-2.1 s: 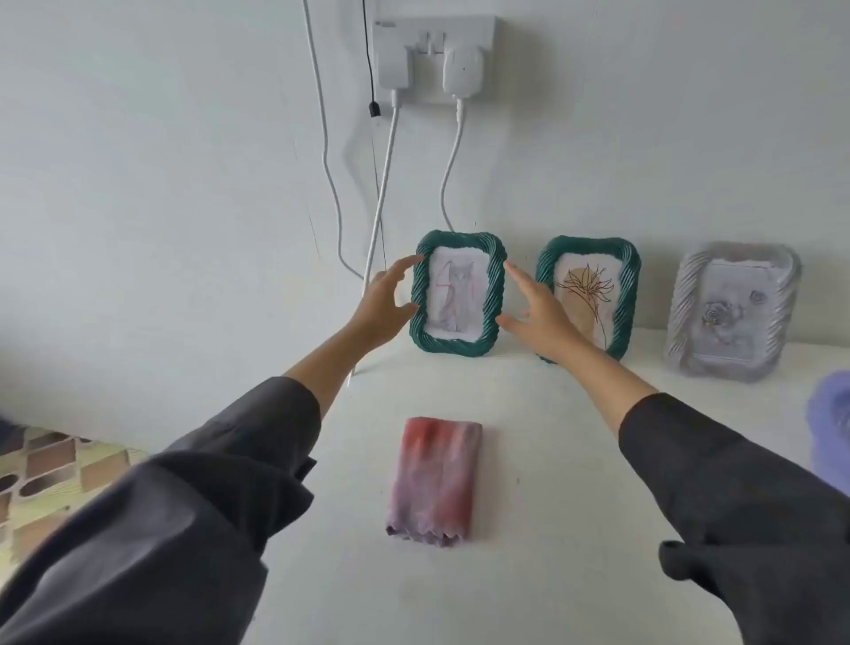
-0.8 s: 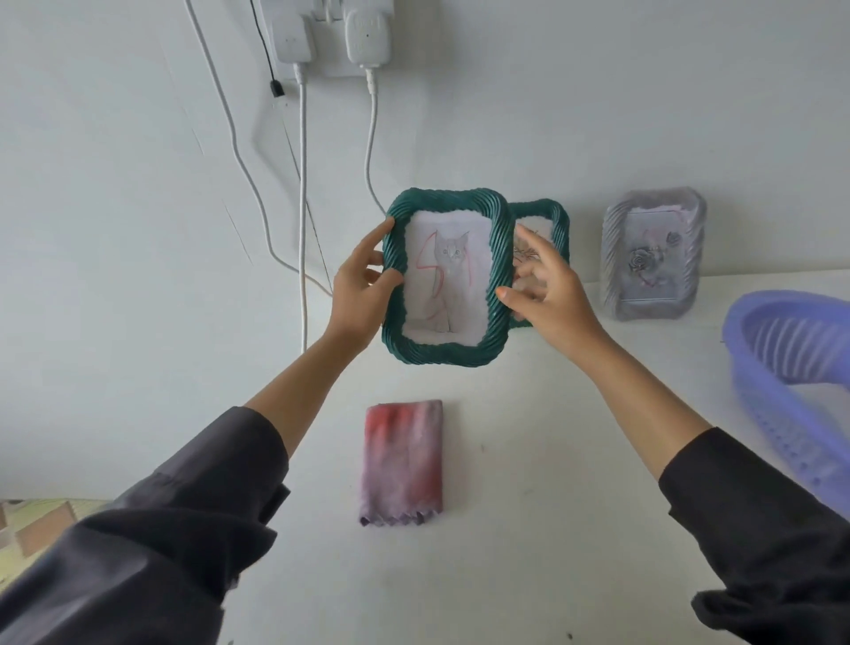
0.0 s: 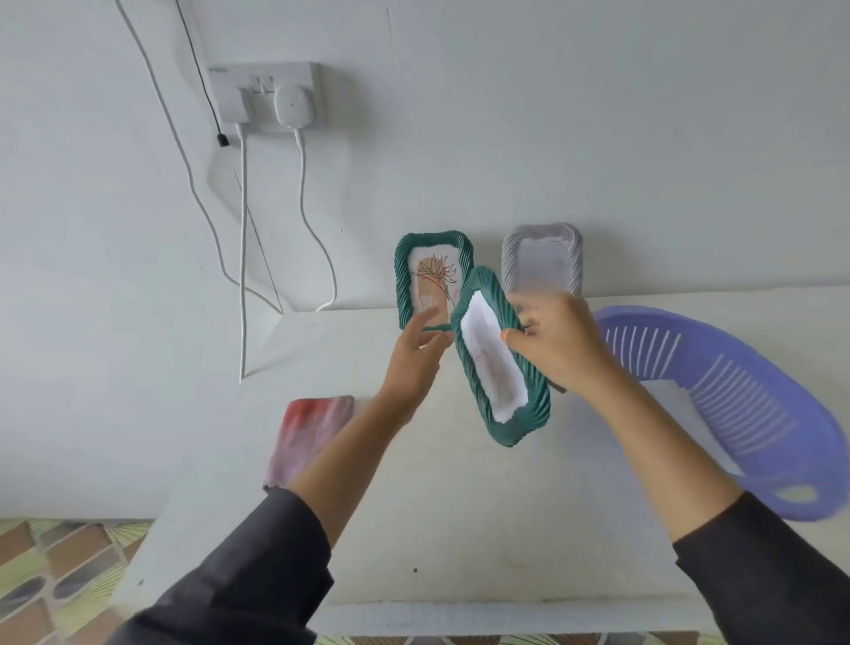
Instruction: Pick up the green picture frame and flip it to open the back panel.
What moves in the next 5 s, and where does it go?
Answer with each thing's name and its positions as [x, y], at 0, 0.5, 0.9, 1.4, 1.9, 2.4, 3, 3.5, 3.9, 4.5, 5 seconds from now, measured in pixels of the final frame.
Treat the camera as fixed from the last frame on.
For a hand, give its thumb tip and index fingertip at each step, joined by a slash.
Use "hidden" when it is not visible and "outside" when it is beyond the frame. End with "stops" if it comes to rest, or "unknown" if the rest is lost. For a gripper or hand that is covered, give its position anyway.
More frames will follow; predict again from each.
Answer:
green picture frame: [499, 356] [470, 418] [474, 436] stops
brown cardboard back panel: hidden [471, 418] [470, 435] [476, 438] [479, 443] [479, 442] [476, 433] stops
left hand: [449, 333]/[443, 308] [435, 381]/[427, 346] [430, 418]/[431, 383] [427, 387]/[434, 373] [436, 382]/[439, 385] [443, 373]/[435, 379] [446, 397]/[444, 393] [450, 492]/[450, 480] [447, 504]/[444, 477] [449, 509]/[450, 495] [442, 435]/[437, 420]
right hand: [508, 328]/[506, 285] [479, 359]/[470, 343] [479, 444]/[478, 419] [496, 381]/[488, 366] [499, 384]/[494, 384] [496, 380]/[495, 384] [504, 412]/[498, 407] [515, 484]/[512, 472] [519, 502]/[514, 479] [518, 500]/[513, 489] [515, 458]/[507, 443]

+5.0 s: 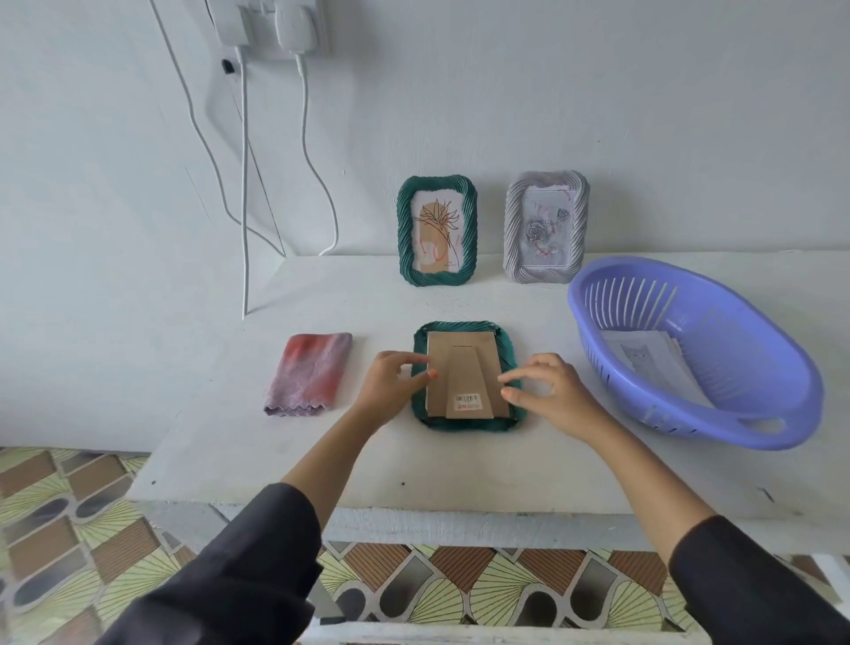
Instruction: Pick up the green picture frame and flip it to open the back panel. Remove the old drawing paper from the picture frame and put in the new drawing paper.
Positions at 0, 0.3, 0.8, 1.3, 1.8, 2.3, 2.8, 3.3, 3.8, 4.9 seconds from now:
brown cardboard back panel: [465, 375] [467, 375] [468, 376] [467, 370] [467, 372] [459, 369] [373, 361] stops
old cat drawing paper: hidden hidden hidden hidden hidden [461, 347] [461, 347] [461, 347] [441, 365] [501, 328]
left hand: [435, 371]/[431, 359] [435, 364]/[430, 354] [435, 363]/[431, 356] [439, 354]/[436, 347] [440, 364]/[431, 344] [427, 360]/[430, 343] [342, 352]/[349, 336] [341, 356]/[353, 356] [430, 342]/[423, 361] [476, 323]/[472, 317]
right hand: [502, 394]/[497, 381] [502, 373]/[500, 360] [502, 375]/[500, 361] [501, 376]/[502, 361] [504, 374]/[503, 358] [501, 376]/[497, 359] [501, 376]/[496, 361] [501, 376]/[497, 361] [501, 375]/[497, 360] [592, 366]/[595, 302]

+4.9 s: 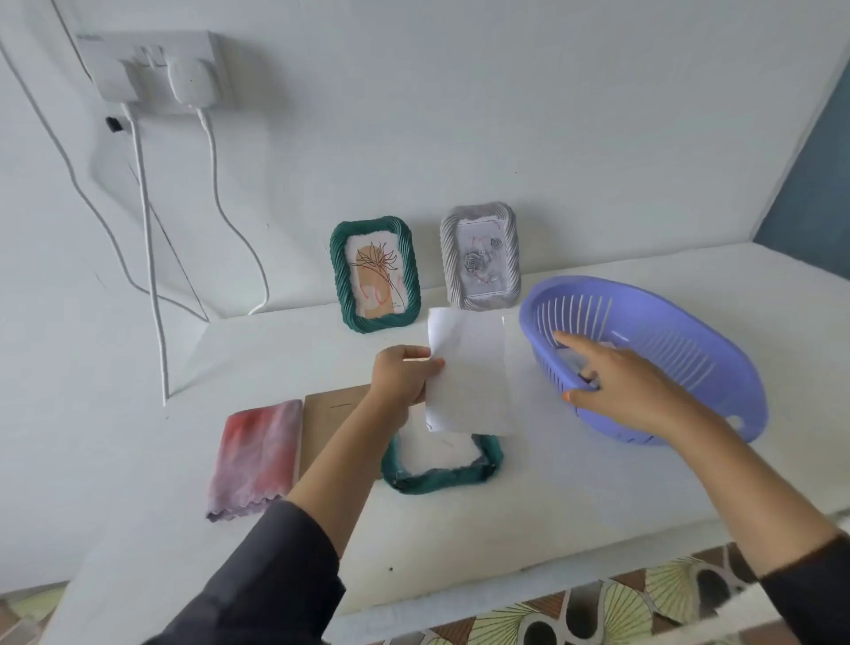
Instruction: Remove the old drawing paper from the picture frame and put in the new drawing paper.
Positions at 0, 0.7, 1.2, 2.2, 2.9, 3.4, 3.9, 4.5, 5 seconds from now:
green picture frame: [441, 446] [441, 446] [441, 446] [441, 446] [441, 446] [441, 446] [437, 424] stops
old cat drawing paper: [469, 371] [576, 397] [560, 416] stops
new grey drawing paper: [579, 362] [606, 372] [623, 379] [653, 330] [443, 389] [431, 423] [437, 422] stops
left hand: [438, 366]/[433, 361] [533, 400]/[509, 382] [532, 321]/[518, 312] [562, 298]/[565, 320] [420, 379]/[422, 386] [405, 419]/[387, 399] [404, 426]/[396, 410] [352, 434]/[309, 401] [361, 429]/[304, 402]
right hand: [562, 393]/[551, 328] [574, 380]/[547, 337] [627, 365]/[649, 359] [666, 316]/[685, 325] [469, 388]/[473, 362] [463, 409]/[465, 385] [460, 415]/[458, 392] stops

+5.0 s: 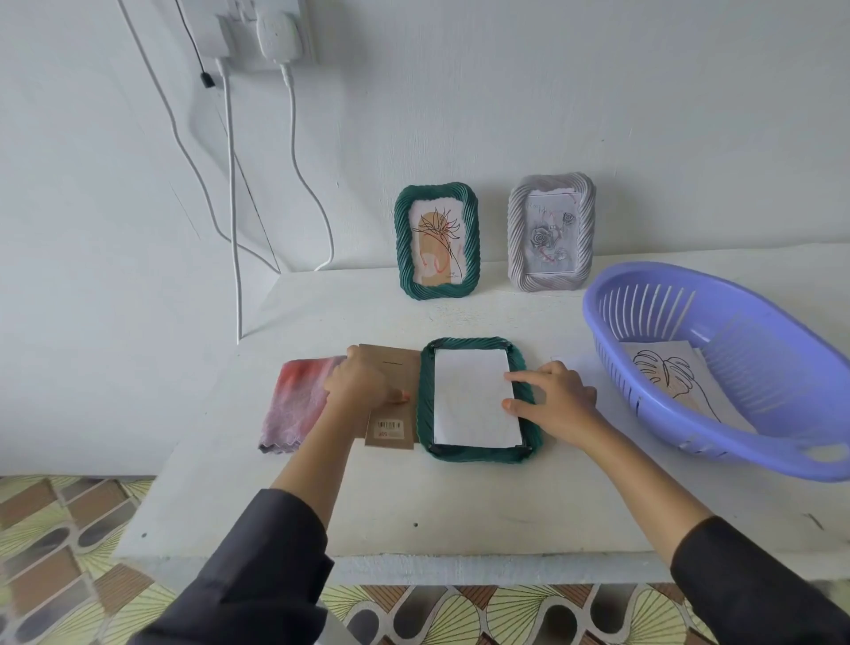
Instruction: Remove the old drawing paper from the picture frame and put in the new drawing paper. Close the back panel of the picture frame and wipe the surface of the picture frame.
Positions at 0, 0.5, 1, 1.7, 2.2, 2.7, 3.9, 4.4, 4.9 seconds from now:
brown cardboard back panel: [388, 396] [420, 340] [477, 388] [479, 392] [477, 394] stops
new grey drawing paper: [475, 398] [473, 425] [473, 425] [473, 425] [473, 425] hidden hidden hidden hidden
left hand: [403, 392]/[354, 359] [412, 328]/[382, 296] [475, 375]/[457, 365] [473, 368]/[450, 370] [461, 378]/[441, 399] [462, 381]/[433, 390] [437, 421]/[439, 422] [444, 430]/[437, 426] [447, 434]/[437, 422]
right hand: [501, 398]/[502, 372] [508, 358]/[507, 339] [510, 384]/[504, 366] [518, 387]/[502, 373] [513, 387]/[509, 370] [499, 367]/[508, 369] [511, 408]/[517, 402] [497, 350]/[493, 338] [496, 361]/[493, 349]

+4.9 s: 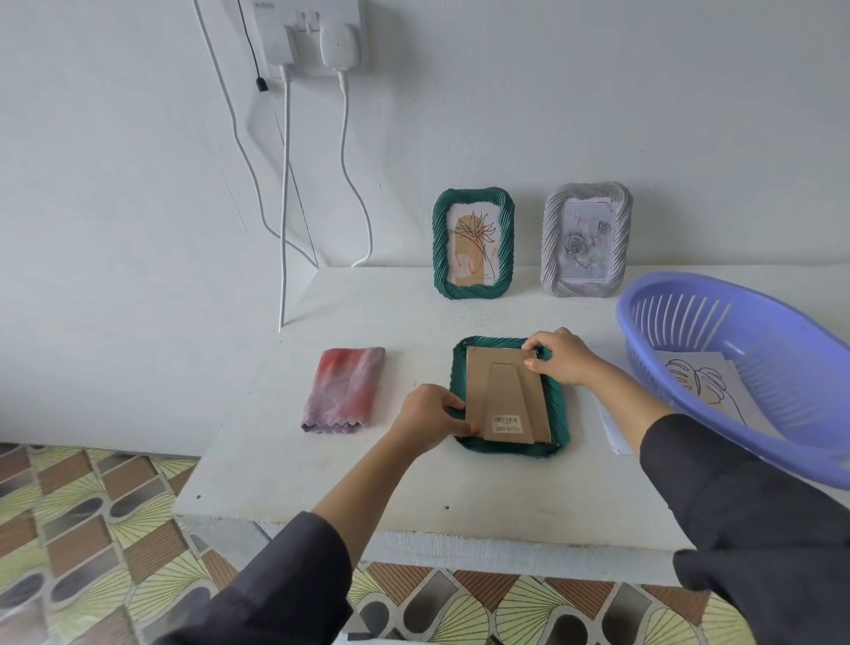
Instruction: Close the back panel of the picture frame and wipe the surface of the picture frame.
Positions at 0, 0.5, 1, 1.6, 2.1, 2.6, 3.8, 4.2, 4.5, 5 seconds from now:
left hand: [478, 427]/[468, 415] [478, 427]/[469, 416] [469, 437]/[472, 419] [472, 431]/[466, 432] [470, 429]/[466, 426] [474, 429]/[465, 422] [472, 342]/[472, 340] [476, 345]/[472, 342] [472, 339]/[473, 342] [449, 366]/[458, 361]
right hand: [526, 361]/[523, 349] [525, 361]/[522, 349] [539, 449]/[538, 433] [539, 438]/[552, 444] [539, 429]/[541, 432] [541, 432]/[543, 440] [531, 344]/[533, 340] [534, 346]/[531, 350] [533, 345]/[528, 347] [559, 409]/[544, 384]

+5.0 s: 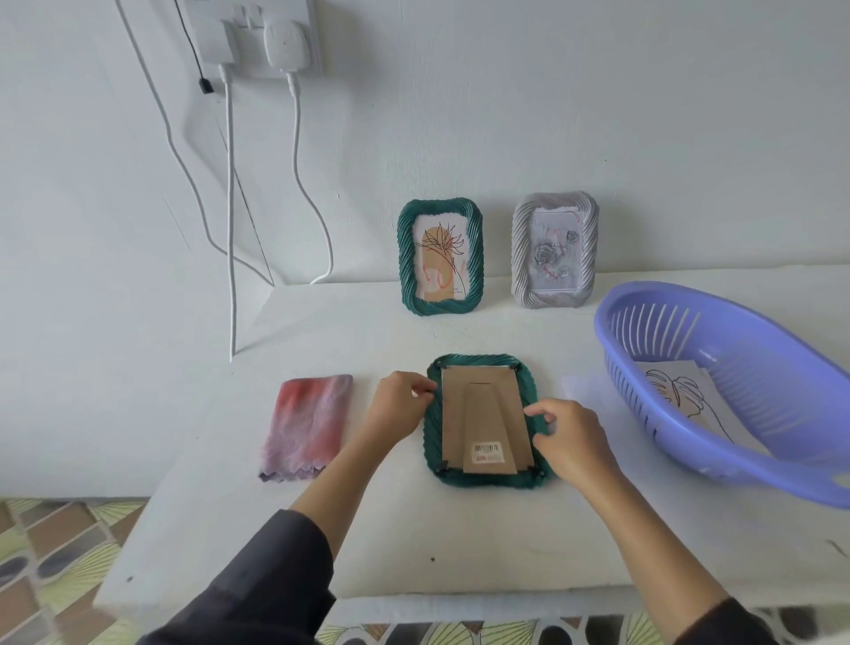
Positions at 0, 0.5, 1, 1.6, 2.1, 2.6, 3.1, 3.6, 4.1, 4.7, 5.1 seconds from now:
green picture frame: [486, 420] [515, 395] [457, 421] [468, 426] stops
brown cardboard back panel: [485, 419] [512, 393] hidden hidden hidden hidden hidden hidden hidden hidden hidden
folded red and lilac cloth: [305, 427] [305, 427] [305, 427] [305, 427] [312, 423] [358, 406] [514, 320] [488, 432] [511, 438] [494, 397] [504, 447]
left hand: [424, 392]/[433, 385] [458, 354]/[461, 346] [413, 388]/[404, 360] [421, 397]/[422, 383] [349, 405]/[298, 383] [390, 345]/[365, 358] [425, 360]/[419, 340] [417, 382]/[422, 360] stops
right hand: [544, 433]/[525, 406] [536, 352]/[534, 343] [498, 393]/[501, 371] [506, 403]/[513, 371] [506, 404]/[513, 373] [471, 374]/[504, 339] [511, 330]/[509, 307] [477, 450]/[437, 425] [515, 447]/[469, 433] [496, 393]/[464, 380] [511, 452]/[455, 447]

